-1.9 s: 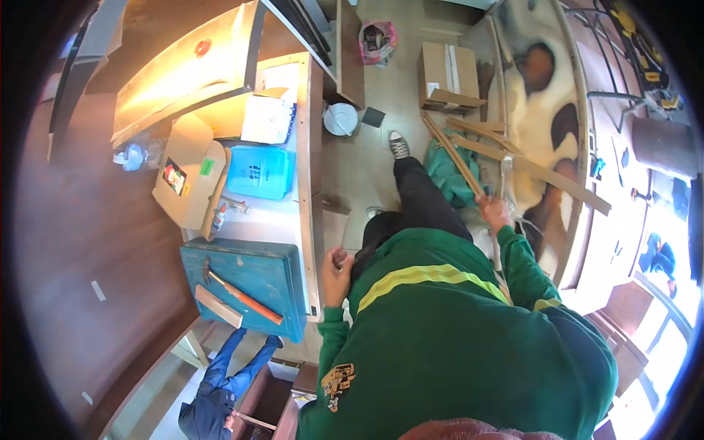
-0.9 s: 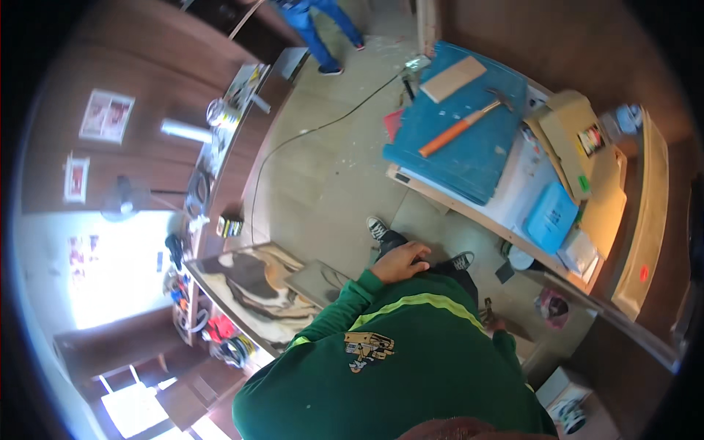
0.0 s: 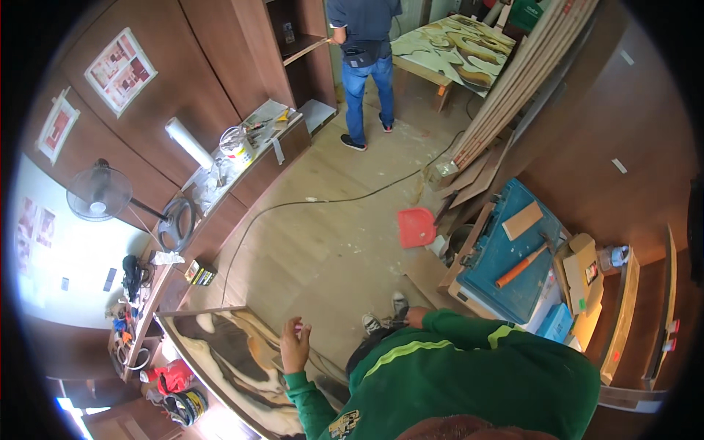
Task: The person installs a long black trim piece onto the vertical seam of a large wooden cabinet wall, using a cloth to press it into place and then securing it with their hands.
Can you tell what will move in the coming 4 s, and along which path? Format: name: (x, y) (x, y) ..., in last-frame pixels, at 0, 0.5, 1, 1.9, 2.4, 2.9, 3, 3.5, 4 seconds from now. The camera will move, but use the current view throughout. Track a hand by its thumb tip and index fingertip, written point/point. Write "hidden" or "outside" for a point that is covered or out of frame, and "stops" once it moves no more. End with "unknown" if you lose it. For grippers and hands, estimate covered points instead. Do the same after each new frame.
small metal-headed hammer: (399, 320) (373, 268) (420, 240) (396, 239) (394, 251) (403, 237) (397, 233) (368, 213) hidden
left hand: (309, 327)/(301, 320) (327, 314)/(320, 308) (345, 227)/(340, 218) (312, 234)/(310, 226) (281, 247)/(275, 240) (301, 319)/(299, 319) (314, 334)/(315, 336) (323, 311)/(322, 314) (300, 296)/(300, 299)
right hand: (406, 330)/(409, 324) (382, 281)/(383, 277) (419, 250)/(421, 252) (395, 256)/(397, 257) (398, 265)/(399, 264) (403, 244)/(409, 246) (399, 239)/(406, 241) (370, 222)/(377, 224) unknown

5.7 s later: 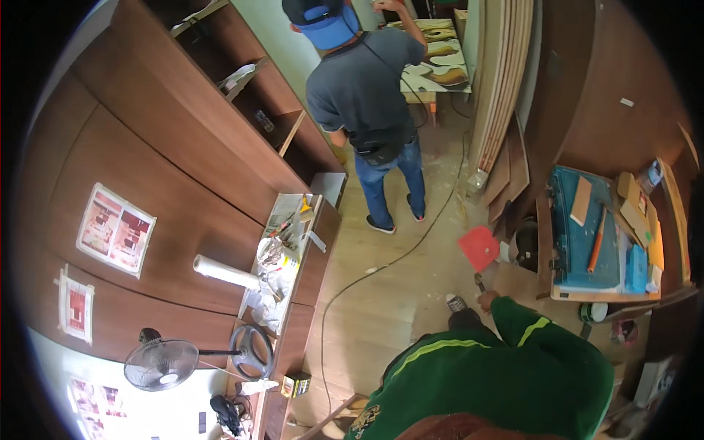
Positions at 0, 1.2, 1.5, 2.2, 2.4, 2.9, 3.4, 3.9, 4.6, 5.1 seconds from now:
small metal-headed hammer: (482, 288) (511, 353) (511, 368) (512, 353) (512, 351) (512, 356) (512, 355) (513, 352) (513, 350) (526, 321)
left hand: (395, 370)/(396, 371) (417, 348)/(414, 345) (409, 344)/(410, 346) (413, 346)/(413, 344) (411, 350)/(411, 349) (409, 344)/(411, 346) (416, 350)/(413, 348) (416, 348)/(413, 347) (414, 353)/(412, 349) (424, 352)/(421, 352)
right hand: (476, 301)/(477, 306) (496, 367)/(499, 368) (498, 376)/(500, 378) (503, 361)/(505, 365) (503, 358)/(507, 363) (504, 362)/(506, 367) (503, 362)/(506, 367) (504, 361)/(508, 366) (506, 358)/(510, 364) (518, 329)/(522, 332)

